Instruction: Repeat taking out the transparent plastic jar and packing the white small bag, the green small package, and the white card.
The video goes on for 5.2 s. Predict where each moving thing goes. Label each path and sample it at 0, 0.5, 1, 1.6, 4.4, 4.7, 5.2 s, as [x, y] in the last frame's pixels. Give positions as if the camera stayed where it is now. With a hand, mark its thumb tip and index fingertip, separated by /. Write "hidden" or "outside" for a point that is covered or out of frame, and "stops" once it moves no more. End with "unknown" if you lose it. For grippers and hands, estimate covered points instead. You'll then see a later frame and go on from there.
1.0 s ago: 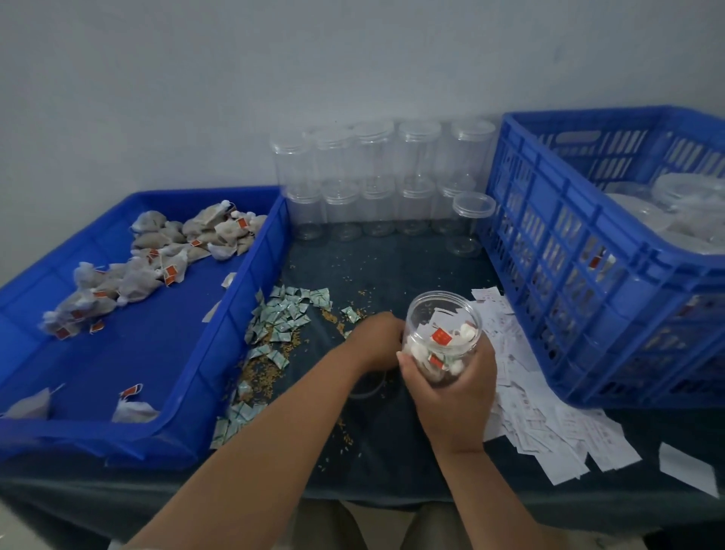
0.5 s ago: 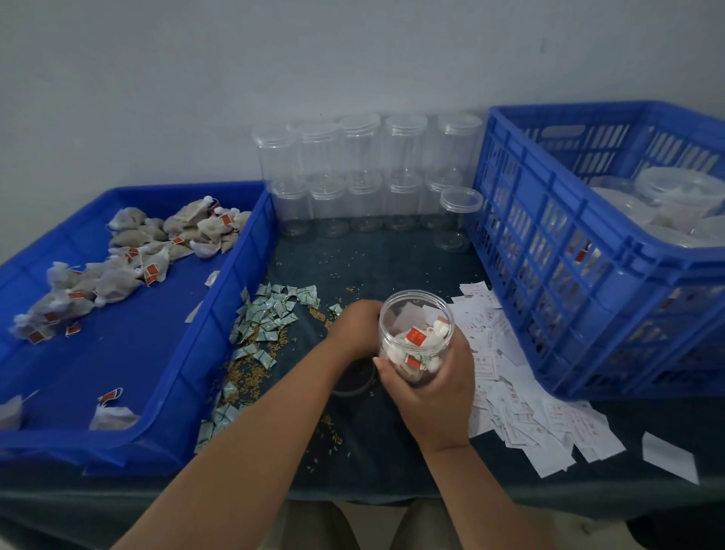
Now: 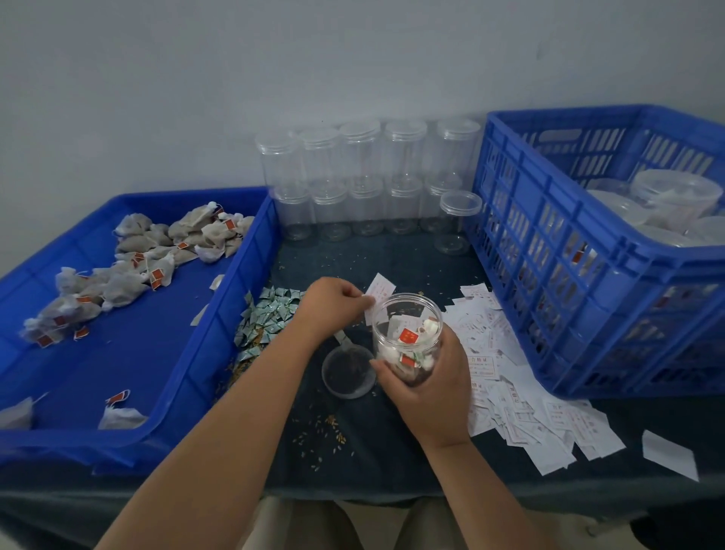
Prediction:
transparent plastic jar with white bags: [407, 340] [396, 340] [393, 346] [393, 346] [400, 346] [392, 343] [389, 344]
clear round plastic lid: [348, 372] [348, 372] [348, 372] [333, 319] [398, 335] [389, 331] [384, 336]
white printed card: [379, 290] [359, 269] [387, 336] hidden hidden hidden hidden
left hand: [370, 300]/[360, 313] [353, 258]/[351, 274] [401, 303]/[368, 278] [345, 318]/[327, 334] [429, 356]/[398, 298] [429, 354]/[383, 286] [431, 359]/[372, 283]
right hand: [375, 360]/[427, 323] [368, 362]/[420, 324] [363, 367]/[414, 323] [365, 371]/[409, 326] [370, 383]/[388, 337] [359, 380]/[387, 326] [358, 379]/[377, 326]

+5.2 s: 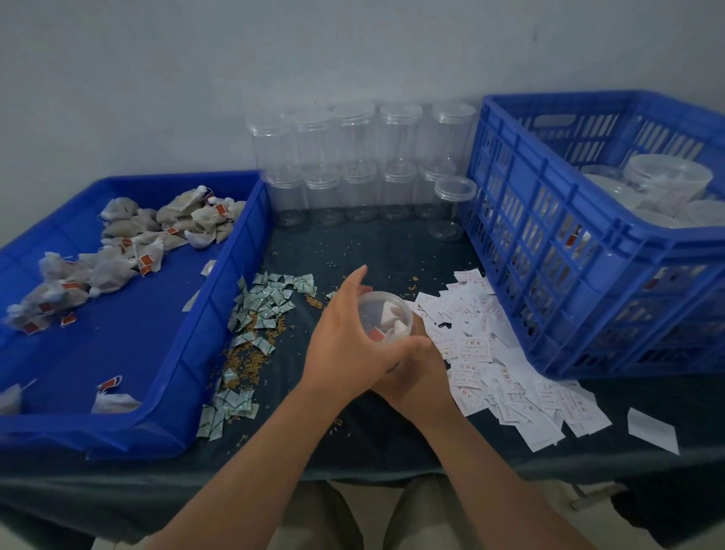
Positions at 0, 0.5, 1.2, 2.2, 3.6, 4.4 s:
transparent plastic jar with white bags: [385, 328] [406, 315] [443, 280] [419, 332] outside outside
clear round plastic lid: [383, 316] [411, 301] [461, 269] [422, 311] outside [705, 150]
left hand: [427, 341]/[368, 267] [377, 308]/[347, 273] [453, 419]/[438, 354] [461, 330]/[420, 238] [708, 204]/[661, 231] [707, 200]/[690, 224]
right hand: [355, 362]/[373, 310] [374, 341]/[406, 296] [415, 287]/[464, 270] [392, 370]/[418, 306] outside [713, 110]/outside

